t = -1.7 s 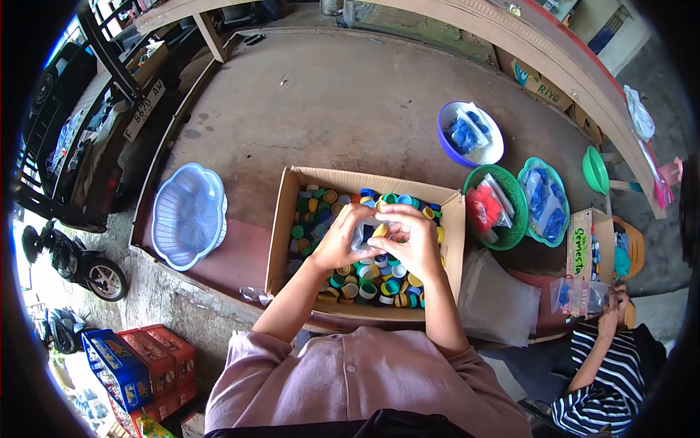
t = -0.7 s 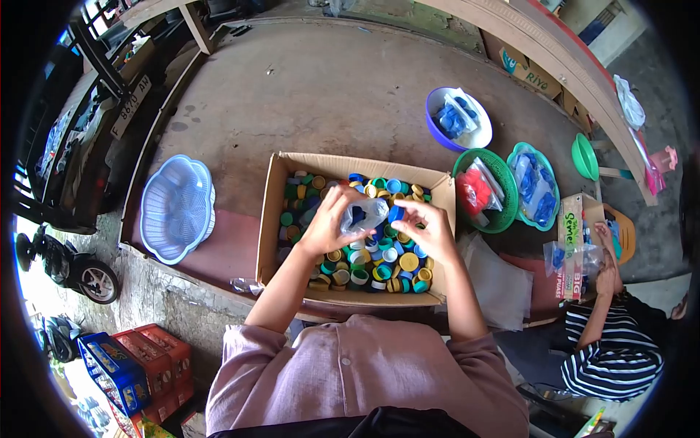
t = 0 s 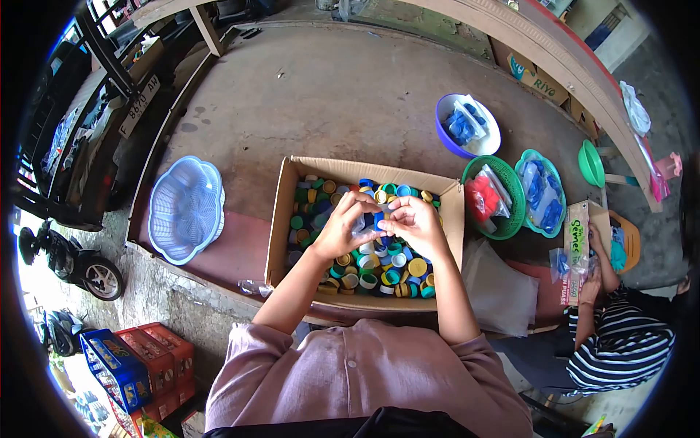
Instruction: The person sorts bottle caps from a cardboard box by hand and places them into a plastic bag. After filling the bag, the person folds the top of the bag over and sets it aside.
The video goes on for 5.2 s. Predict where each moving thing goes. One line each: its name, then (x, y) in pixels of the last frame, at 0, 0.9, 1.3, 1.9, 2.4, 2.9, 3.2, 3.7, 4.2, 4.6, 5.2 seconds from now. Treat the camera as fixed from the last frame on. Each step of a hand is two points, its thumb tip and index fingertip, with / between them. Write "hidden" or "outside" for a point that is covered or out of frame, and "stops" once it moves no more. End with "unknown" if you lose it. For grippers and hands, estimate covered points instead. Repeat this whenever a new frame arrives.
clear plastic bag: (366, 222) (366, 210) (370, 214) (373, 216) (377, 218) (374, 219) (372, 214) (371, 214) (367, 212) (357, 203) (363, 208)
blue bottle cap: hidden hidden hidden (425, 240) (423, 223) hidden hidden hidden hidden hidden hidden
left hand: (381, 233)/(380, 206) (376, 223)/(361, 183) (379, 227)/(367, 185) (379, 229)/(371, 189) (381, 235)/(374, 193) (382, 236)/(372, 191) (379, 230)/(366, 185) (380, 232)/(368, 186) (377, 227)/(362, 183) (368, 214)/(347, 175) (373, 222)/(359, 185)
right hand: (381, 220)/(389, 209) (426, 225)/(429, 206) (431, 234)/(432, 218) (414, 244)/(421, 226) (413, 230)/(429, 210) (399, 219)/(399, 214) (436, 257)/(433, 257) (431, 251)/(429, 245) (427, 240)/(435, 216) (422, 243)/(423, 228) (409, 251)/(412, 232)

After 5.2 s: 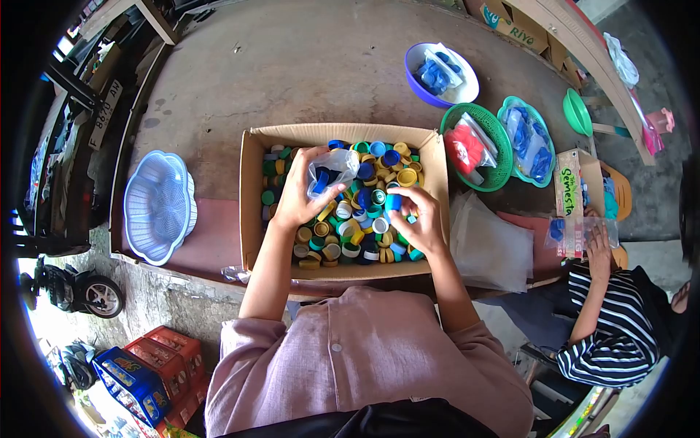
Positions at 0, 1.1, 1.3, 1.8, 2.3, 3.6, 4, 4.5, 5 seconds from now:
clear plastic bag: (331, 172) (351, 187) (347, 183) (343, 176) (336, 171) (347, 182) (335, 179) (334, 172) (335, 172)
blue bottle cap: (393, 201) (374, 208) (387, 204) hidden hidden hidden hidden hidden hidden
left hand: (344, 186)/(324, 147) (362, 205)/(348, 164) (356, 198)/(340, 160) (353, 191)/(333, 149) (347, 183)/(326, 145) (359, 205)/(340, 157) (354, 203)/(333, 152) (350, 187)/(322, 144) (350, 190)/(325, 146)
right hand: (389, 213)/(390, 191) (370, 213)/(376, 194) (383, 210)/(388, 193) (373, 166)/(370, 154) (409, 255)/(408, 248) (383, 212)/(382, 193) (334, 198)/(335, 194) (376, 247)/(372, 246) (373, 243)/(370, 228)

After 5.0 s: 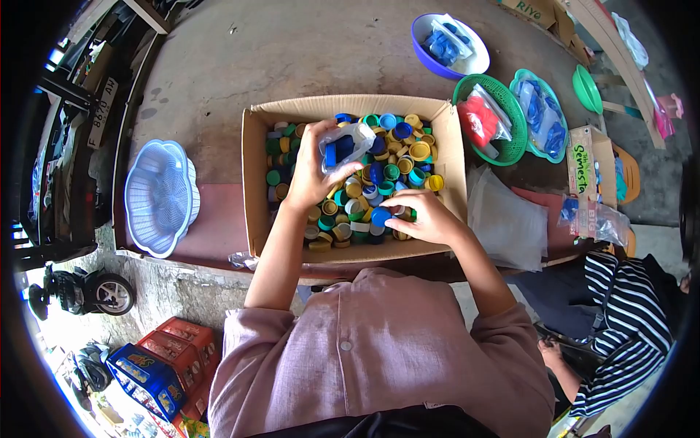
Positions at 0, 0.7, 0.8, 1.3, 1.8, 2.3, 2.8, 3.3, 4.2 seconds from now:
blue bottle cap: hidden hidden hidden (388, 201) (390, 180) (378, 176) (377, 181) hidden hidden
left hand: (361, 165)/(332, 119) (363, 164)/(333, 118) (362, 166)/(332, 120) (362, 164)/(333, 120) (368, 175)/(340, 123) (371, 182)/(347, 128) (369, 180)/(345, 126) (367, 183)/(351, 134) (360, 167)/(330, 114)
right hand: (387, 221)/(383, 205) (385, 214)/(388, 208) (389, 217)/(389, 206) (390, 212)/(387, 189) (390, 192)/(389, 161) (380, 184)/(380, 155) (382, 188)/(379, 163) (349, 169)/(354, 151) (378, 230)/(378, 227)

